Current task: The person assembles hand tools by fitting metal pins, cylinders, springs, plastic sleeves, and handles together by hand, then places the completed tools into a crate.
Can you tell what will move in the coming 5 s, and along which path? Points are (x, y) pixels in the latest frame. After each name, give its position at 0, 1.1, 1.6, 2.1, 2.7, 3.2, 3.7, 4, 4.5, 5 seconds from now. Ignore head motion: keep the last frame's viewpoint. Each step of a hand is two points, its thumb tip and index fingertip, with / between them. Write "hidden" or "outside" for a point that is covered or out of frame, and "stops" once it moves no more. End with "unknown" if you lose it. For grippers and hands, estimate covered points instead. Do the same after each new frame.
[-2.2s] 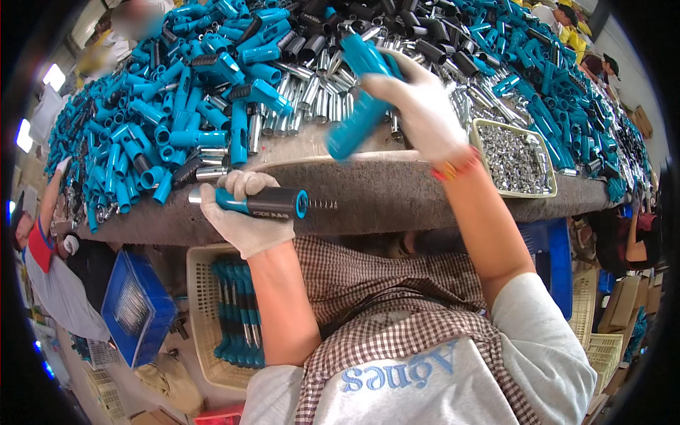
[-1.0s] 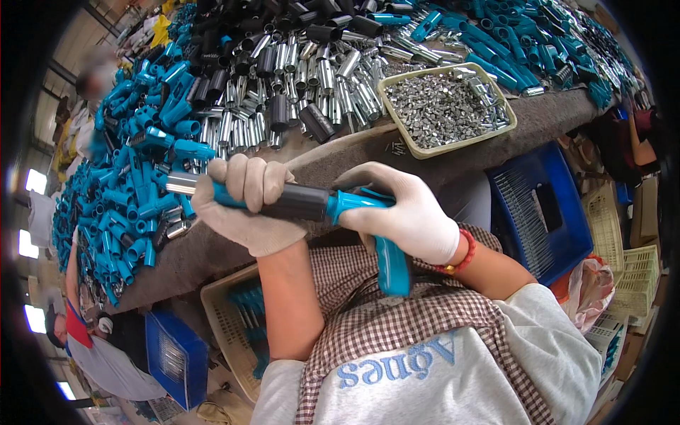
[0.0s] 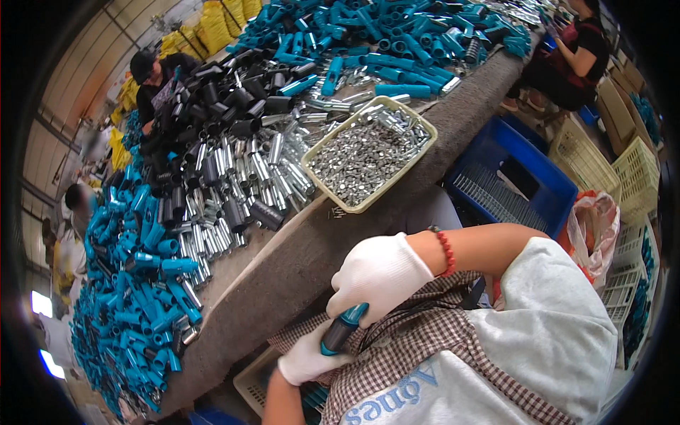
teal and black tool body with steel tube: (334, 338) (314, 306) (309, 320) (313, 340) (238, 282) (261, 278) (268, 274) (267, 275) (326, 315) (333, 328)
teal plastic pistol-grip handle: (355, 312) hidden hidden (349, 315) (321, 300) (312, 295) (312, 300) (313, 307) (274, 359) (271, 372)
stepped steel nozzle fitting: hidden hidden hidden hidden hidden hidden (344, 81) (334, 81) (349, 249) (365, 276)
left hand: (348, 363)/(339, 324) (323, 326)/(306, 313) (329, 319)/(313, 303) (323, 349)/(313, 329) (215, 281)/(225, 252) (277, 275)/(273, 261) (287, 269)/(281, 256) (282, 278)/(278, 254) (348, 321)/(322, 287) (347, 334)/(330, 303)
right hand: (370, 320)/(339, 312) (312, 247)/(298, 246) (304, 284)/(279, 276) (361, 334)/(329, 309) (355, 311)/(318, 264) (343, 99)/(346, 93) (342, 82)/(345, 86) (341, 84)/(326, 79) (358, 262)/(338, 239) (374, 296)/(365, 269)

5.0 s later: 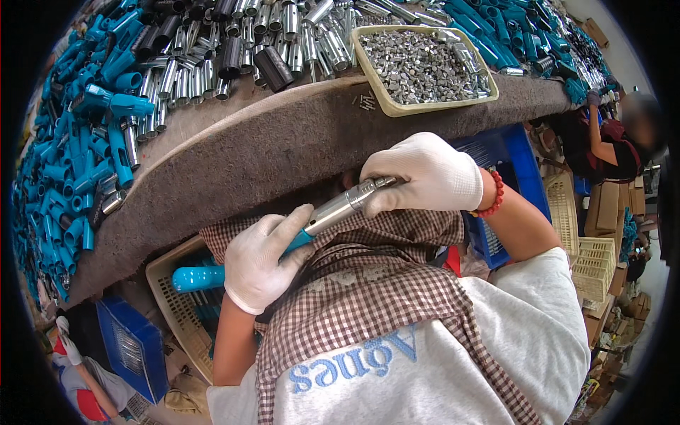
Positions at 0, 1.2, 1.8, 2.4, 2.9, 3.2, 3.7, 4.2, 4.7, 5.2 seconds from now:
teal and black tool body with steel tube: (294, 240) (288, 257) (279, 258) (284, 256) (286, 249) (288, 260) (273, 155) (272, 163) (307, 186) (298, 229)
teal plastic pistol-grip handle: (200, 278) (202, 279) (198, 278) (183, 276) (186, 262) (209, 270) (275, 224) (280, 211) (231, 223) (213, 259)
stepped steel nozzle fitting: (369, 189) (360, 215) (343, 225) (359, 231) (359, 228) (394, 157) (442, 45) stops
stepped steel nozzle fitting: hidden hidden hidden hidden hidden hidden hidden hidden (422, 82) (374, 172)
left hand: (306, 252)/(304, 206) (311, 262)/(306, 233) (306, 257)/(296, 232) (305, 260)/(300, 232) (307, 257)/(303, 232) (307, 263)/(307, 263) (274, 125)/(288, 138) (273, 146)/(279, 146) (336, 181)/(320, 160) (337, 228)/(317, 197)
right hand: (373, 218)/(368, 182) (362, 238)/(363, 208) (355, 229)/(340, 210) (347, 221)/(362, 231) (355, 246)/(364, 230) (371, 227)/(375, 215) (433, 50)/(439, 33) (432, 15)/(428, 12) (443, 80)/(432, 60) (389, 183)/(376, 148)

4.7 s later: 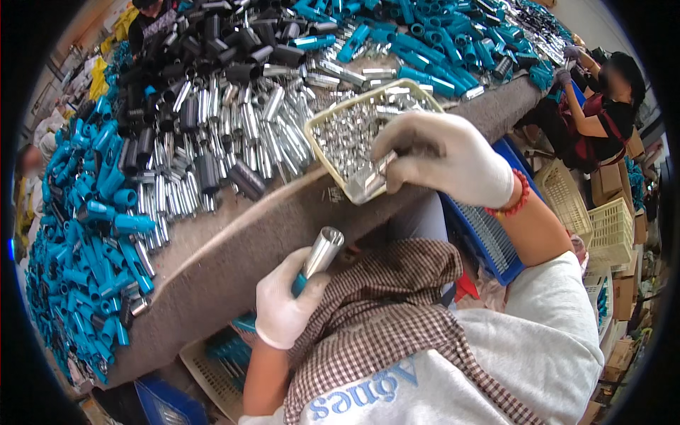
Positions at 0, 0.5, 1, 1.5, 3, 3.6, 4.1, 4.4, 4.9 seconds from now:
teal and black tool body with steel tube: (302, 279) (303, 315) (308, 323) (303, 330) (304, 331) (305, 328) (303, 333) (314, 338) (282, 330)
teal plastic pistol-grip handle: (246, 322) (239, 350) (236, 358) (222, 359) (225, 358) (222, 358) (223, 359) (241, 357) (364, 308)
stepped steel nozzle fitting: (373, 173) (352, 261) (353, 282) (352, 293) (344, 307) (343, 298) (337, 311) (295, 325) (223, 342)
left hand: (324, 272)/(308, 253) (335, 310)/(314, 283) (333, 319)/(319, 296) (320, 330)/(310, 308) (320, 330)/(308, 311) (323, 328)/(311, 309) (324, 329)/(312, 309) (333, 329)/(320, 301) (258, 322)/(265, 311)
right hand: (392, 164)/(378, 146) (368, 267)/(350, 241) (362, 293)/(359, 263) (358, 308)/(359, 283) (343, 308)/(350, 294) (342, 310)/(349, 293) (339, 308)/(349, 299) (333, 319)/(343, 311) (374, 310)/(353, 289)

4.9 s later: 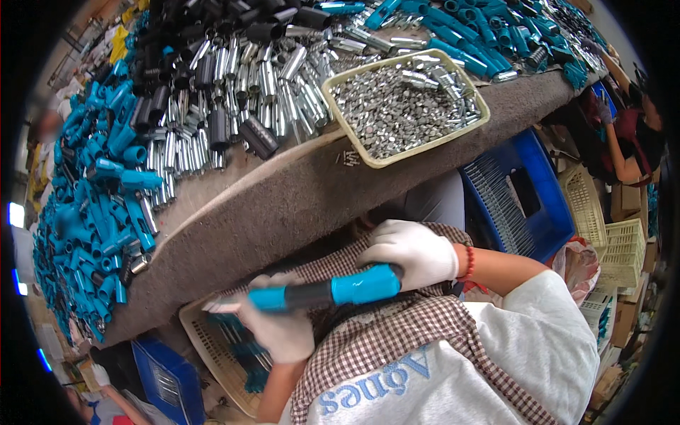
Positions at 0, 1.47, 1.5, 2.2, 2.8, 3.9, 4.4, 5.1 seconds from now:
teal and black tool body with steel tube: (278, 299) (374, 234) (370, 234) hidden hidden (235, 347) stops
teal plastic pistol-grip handle: (368, 285) (390, 222) (386, 222) hidden hidden (207, 330) (209, 326) (211, 322)
left hand: (255, 287)/(264, 277) (364, 218)/(369, 215) (364, 217)/(368, 215) (399, 216)/(389, 206) (343, 226)/(334, 209) (246, 343)/(239, 341) (248, 341)/(239, 336) (257, 355)/(244, 347)
right hand: (378, 288)/(359, 262) (377, 239)/(376, 231) (376, 237)/(376, 230) (357, 255)/(351, 244) (354, 259)/(346, 241) (329, 180)/(316, 159) (330, 182)/(314, 161) (340, 164)/(326, 152)

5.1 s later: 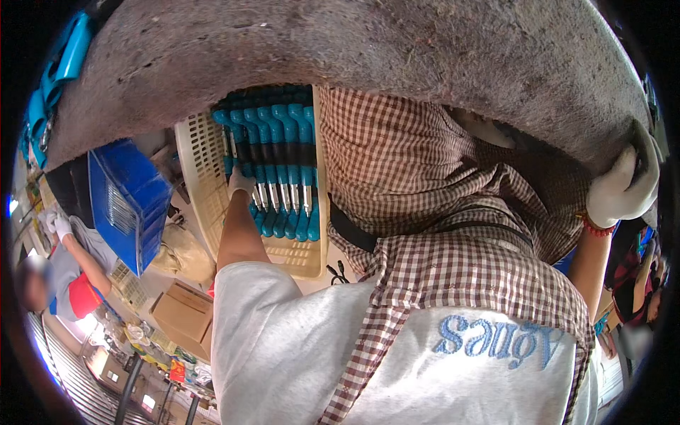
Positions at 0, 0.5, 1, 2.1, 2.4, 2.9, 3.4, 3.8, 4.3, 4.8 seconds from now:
left hand: (251, 177)/(238, 161) (223, 130)/(208, 117) (224, 107)/(222, 104) (392, 150)/(383, 122) (385, 135)/(396, 120) unknown
right hand: (632, 142)/(637, 126) (636, 150)/(644, 142) (638, 152)/(643, 133) (558, 167)/(566, 157) (544, 196)/(539, 192) (588, 209)/(586, 203) (577, 208)/(576, 206) (588, 229)/(585, 227) (568, 213)/(579, 214) (563, 211)/(579, 213)

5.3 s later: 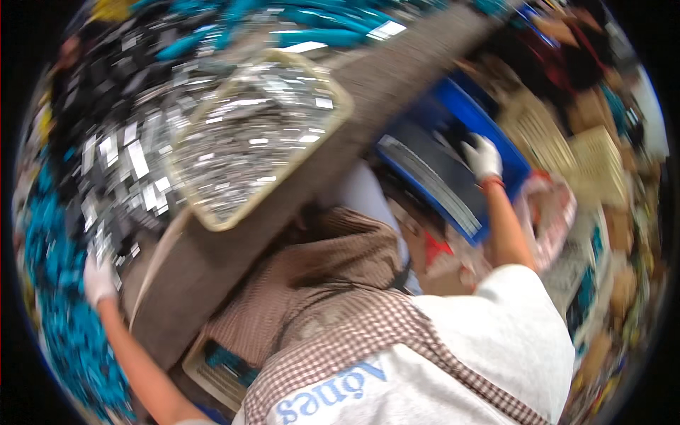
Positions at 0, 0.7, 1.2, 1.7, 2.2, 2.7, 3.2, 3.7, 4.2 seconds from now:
steel piston pin with collar: (101, 253) (224, 323) (207, 332) (241, 337) (255, 344) (244, 329) (244, 338) (256, 335) (217, 345)
slotted steel cylinder: hidden (241, 317) (253, 317) (272, 318) (279, 328) (273, 319) (269, 322) (278, 328) (238, 329)
left hand: (105, 253)/(97, 248) (232, 326)/(219, 307) (182, 337)/(176, 301) (252, 333)/(244, 288) (292, 335)/(270, 313) (228, 370)/(238, 308) (214, 357)/(228, 334) (246, 346)/(242, 311) (202, 364)/(187, 326)
right hand: (464, 145)/(470, 138) (254, 325)/(249, 308) (274, 308)/(254, 303) (285, 294)/(261, 310) (287, 305)/(272, 319) (287, 303)/(267, 318) (292, 316)/(263, 321) (290, 321)/(269, 329) (280, 304)/(265, 311)

